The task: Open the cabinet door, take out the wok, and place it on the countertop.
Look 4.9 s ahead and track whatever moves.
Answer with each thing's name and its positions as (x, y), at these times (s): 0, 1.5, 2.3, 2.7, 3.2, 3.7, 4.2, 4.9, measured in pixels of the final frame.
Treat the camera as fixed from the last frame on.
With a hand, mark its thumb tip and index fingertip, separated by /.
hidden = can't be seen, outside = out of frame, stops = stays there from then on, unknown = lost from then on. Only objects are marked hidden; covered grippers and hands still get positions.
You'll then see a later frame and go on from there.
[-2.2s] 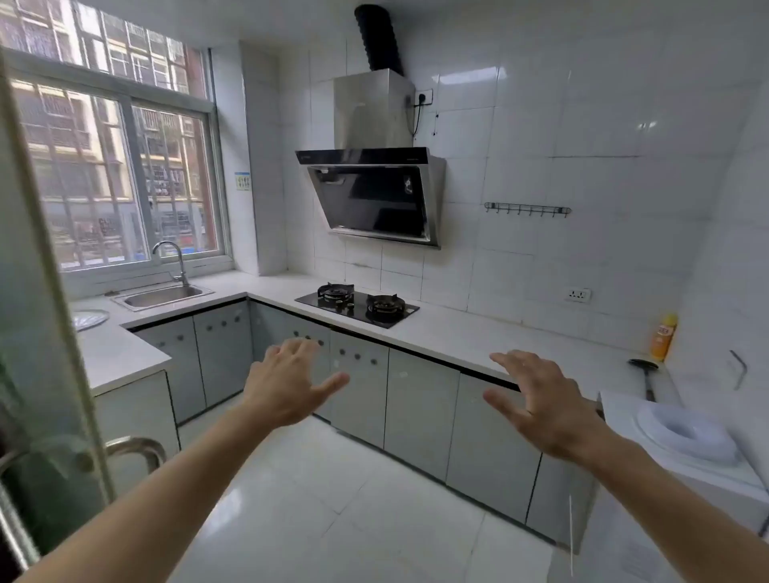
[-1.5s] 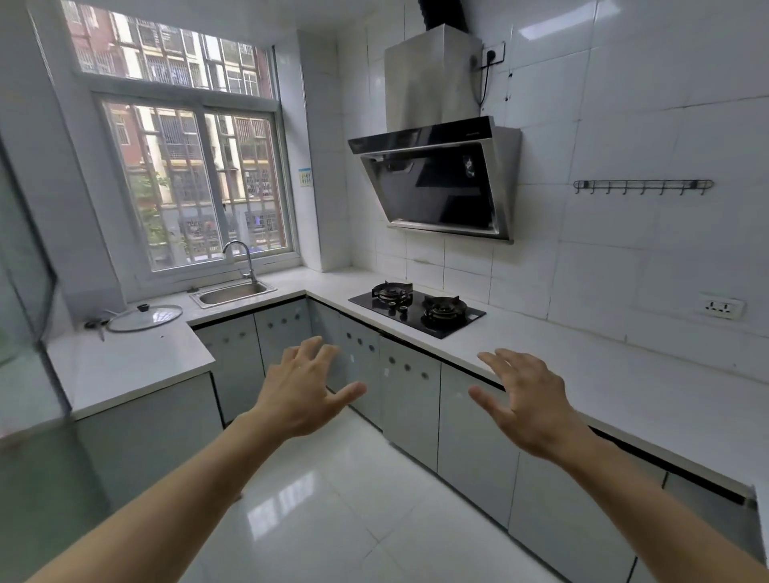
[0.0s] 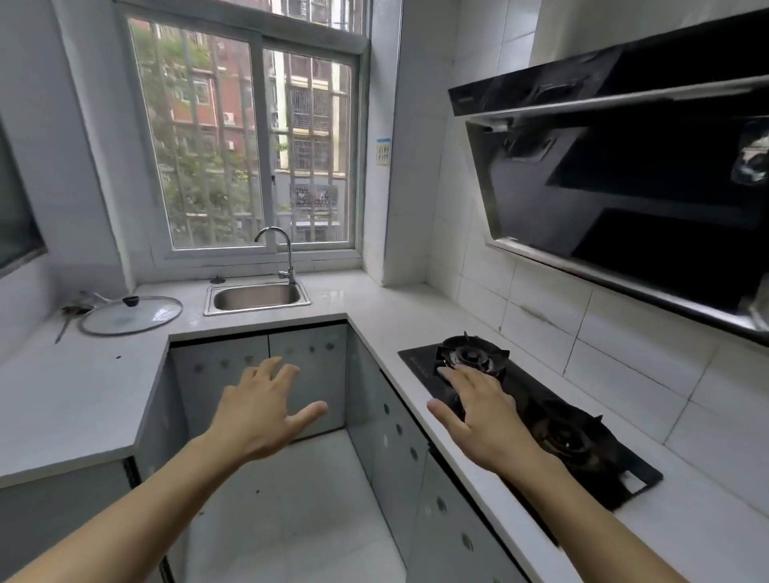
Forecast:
grey cabinet door with black frame: (171, 418) (171, 418) (171, 418) (171, 418) (171, 418) (171, 423) (176, 392) (193, 382)
left hand: (324, 401)/(299, 365) (257, 297)/(234, 290) (170, 323)/(141, 326) (167, 341)/(142, 347) (165, 372)/(142, 374) (164, 377)/(144, 376) (167, 376)/(148, 377) (174, 375)/(155, 371)
right hand: (432, 396)/(443, 362) (288, 267)/(281, 270) (186, 304)/(177, 303) (176, 324)/(170, 330) (169, 347)/(167, 365) (164, 356)/(163, 380) (174, 370)/(181, 365) (205, 361)/(201, 357)

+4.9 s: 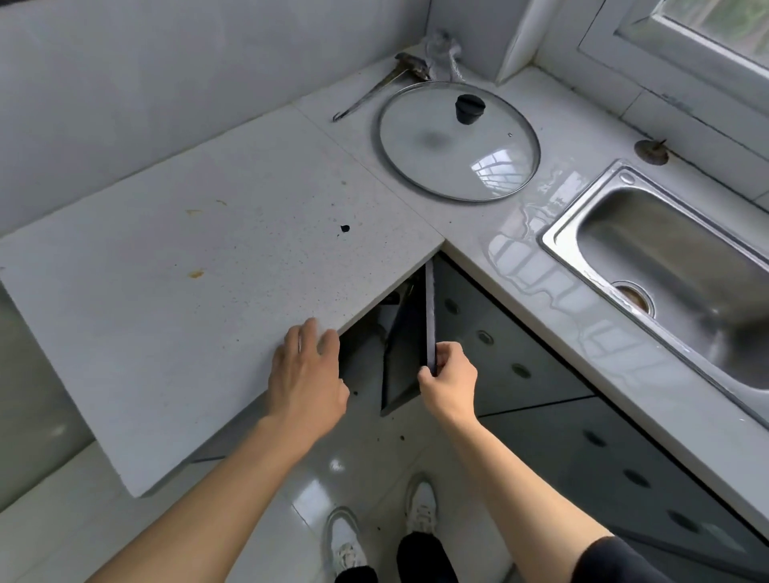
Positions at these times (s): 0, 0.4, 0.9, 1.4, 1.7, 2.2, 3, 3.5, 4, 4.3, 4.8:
grey cabinet door with black frame: (411, 341) (425, 339) (441, 337) (449, 329) (450, 313) stops
grey cabinet door with black frame: (238, 435) (238, 435) (238, 435) (238, 435) (238, 435) (238, 435) (238, 435) (272, 411) (280, 413) (280, 425) (275, 460)
left hand: (342, 377)/(331, 333) (354, 361)/(352, 312) (362, 368)/(346, 317) (363, 369)/(348, 313) (366, 366)/(352, 315) (334, 351)/(311, 317) (333, 349)/(345, 361) (274, 382)/(307, 358) (317, 366)/(321, 357) (347, 375)/(335, 398) (361, 468)/(322, 476)
right hand: (429, 370)/(432, 354) (469, 374)/(464, 359) (490, 398)/(496, 361) (487, 392)/(491, 358) (484, 377)/(488, 338) (425, 321)/(427, 271) (374, 318)/(355, 300) (376, 310)/(360, 298) (374, 310)/(357, 298) (383, 337)/(355, 299) (372, 394)/(343, 359)

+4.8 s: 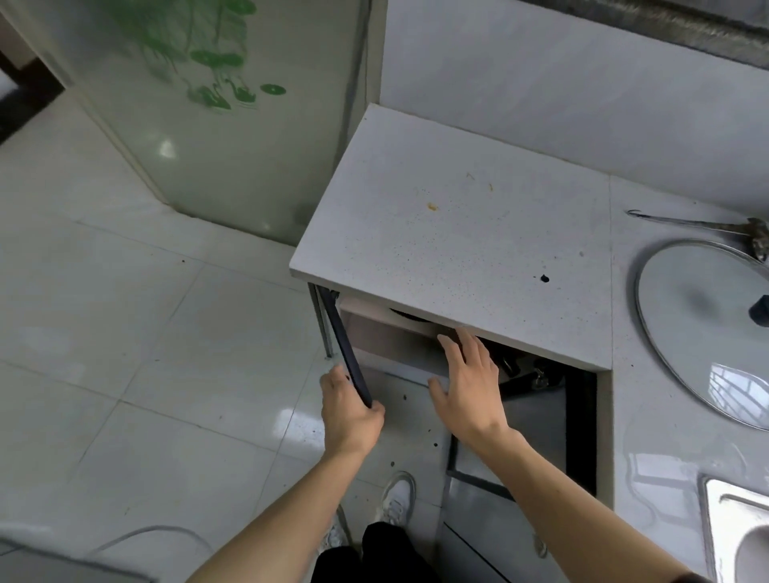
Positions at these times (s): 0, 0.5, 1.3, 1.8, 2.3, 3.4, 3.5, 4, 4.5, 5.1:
grey cabinet door with black frame: (341, 343) (295, 350) (300, 354) stops
black wok with long handle: (415, 319) (415, 319) (415, 319) (415, 319) (415, 319) (415, 319) (413, 320) (405, 342) (417, 407) (478, 491)
left hand: (373, 405)/(354, 377) (245, 435)/(260, 379) (322, 402)/(307, 364) (373, 387)/(373, 362) (406, 360)/(405, 338) (396, 341)/(397, 337) (394, 343)/(395, 339) (369, 383)/(382, 376) (367, 451)/(381, 443) (405, 513)/(417, 504)
right hand: (433, 378)/(445, 337) (378, 381)/(389, 342) (413, 397)/(428, 362) (458, 414)/(472, 386) (454, 377)/(467, 355) (470, 373)/(459, 347) (469, 377)/(459, 351) (474, 421)/(461, 385) (519, 502)/(488, 451) outside/(567, 533)

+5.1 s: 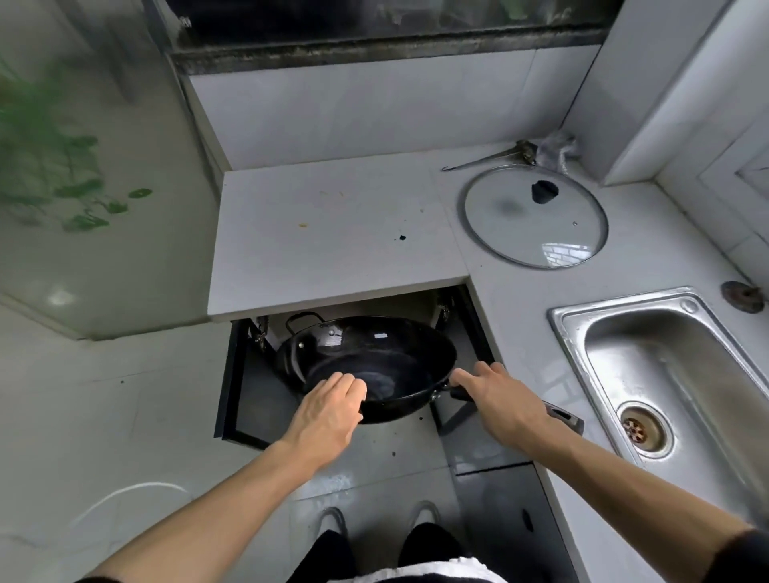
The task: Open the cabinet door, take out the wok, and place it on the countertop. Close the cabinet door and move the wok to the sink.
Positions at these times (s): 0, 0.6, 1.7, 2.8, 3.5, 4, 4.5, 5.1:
grey cabinet door with black frame: (256, 391) (256, 391) (256, 391) (256, 391) (256, 391) (256, 391) (256, 391) (265, 369)
black wok with long handle: (370, 365) (343, 399) (413, 282) (327, 176) (329, 176) (332, 182) stops
left hand: (356, 424)/(356, 410) (318, 450)/(328, 435) (370, 356)/(385, 348) (310, 242)/(317, 220) (313, 259)/(333, 237) (330, 267)/(339, 244) (306, 266)/(307, 246) (256, 362)/(245, 346)
right hand: (495, 404)/(454, 375) (463, 521)/(433, 473) (586, 430)/(537, 367) (440, 231)/(411, 207) (441, 233)/(412, 208) (437, 238)/(417, 215) (390, 265)/(385, 241) (345, 321)/(330, 289)

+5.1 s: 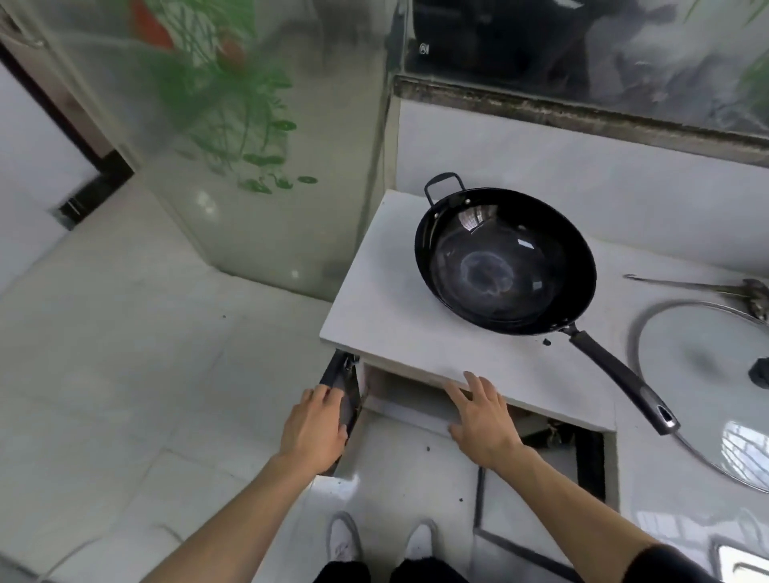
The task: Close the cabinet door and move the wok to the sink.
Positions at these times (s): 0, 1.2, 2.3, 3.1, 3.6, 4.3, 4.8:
grey cabinet door with black frame: (344, 403) (358, 406) (397, 379) stops
left hand: (345, 421)/(340, 395) (329, 393)/(356, 413) (376, 363)/(408, 370) (471, 393)/(465, 385) (473, 407)/(477, 371) (463, 405)/(474, 380) (462, 405)/(476, 375)
right hand: (449, 421)/(448, 376) (480, 417)/(484, 378) (508, 420)/(484, 371) (503, 429)/(490, 380) (559, 518)/(576, 479) (527, 519)/(590, 501) (546, 523)/(593, 507)

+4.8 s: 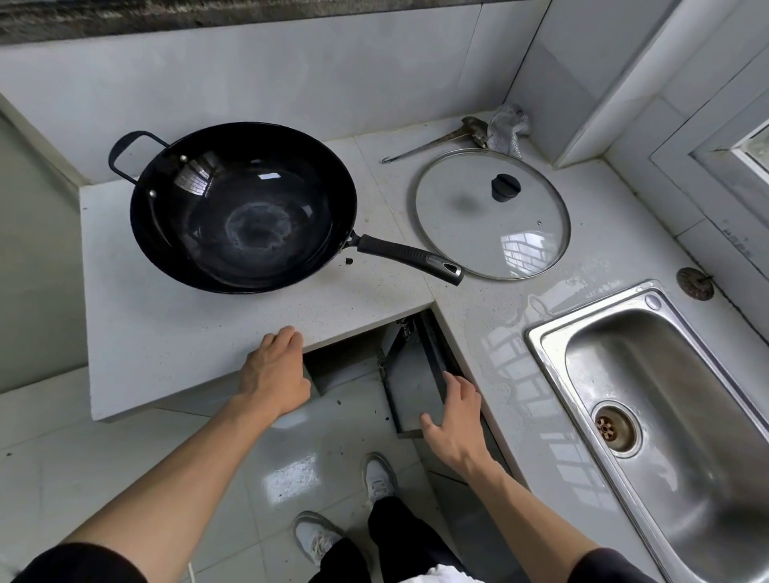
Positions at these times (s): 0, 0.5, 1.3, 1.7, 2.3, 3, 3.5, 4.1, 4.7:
grey cabinet door with black frame: (423, 379) (411, 382) (368, 361) (365, 354) (365, 352) (351, 361) stops
left hand: (300, 375)/(299, 336) (293, 376)/(298, 335) (265, 360)/(294, 336) (275, 369)/(294, 342) (284, 369)/(295, 345) (285, 379)/(280, 343) (247, 345)/(228, 303) (109, 307)/(103, 258) (165, 314)/(170, 266)
right hand: (421, 414)/(447, 373) (443, 375)/(431, 401) (390, 352)/(358, 370) (378, 343)/(343, 351) (378, 337)/(339, 342) (371, 328)/(340, 348) (329, 289)/(319, 277) (281, 310)/(301, 238) (347, 343)/(375, 285)

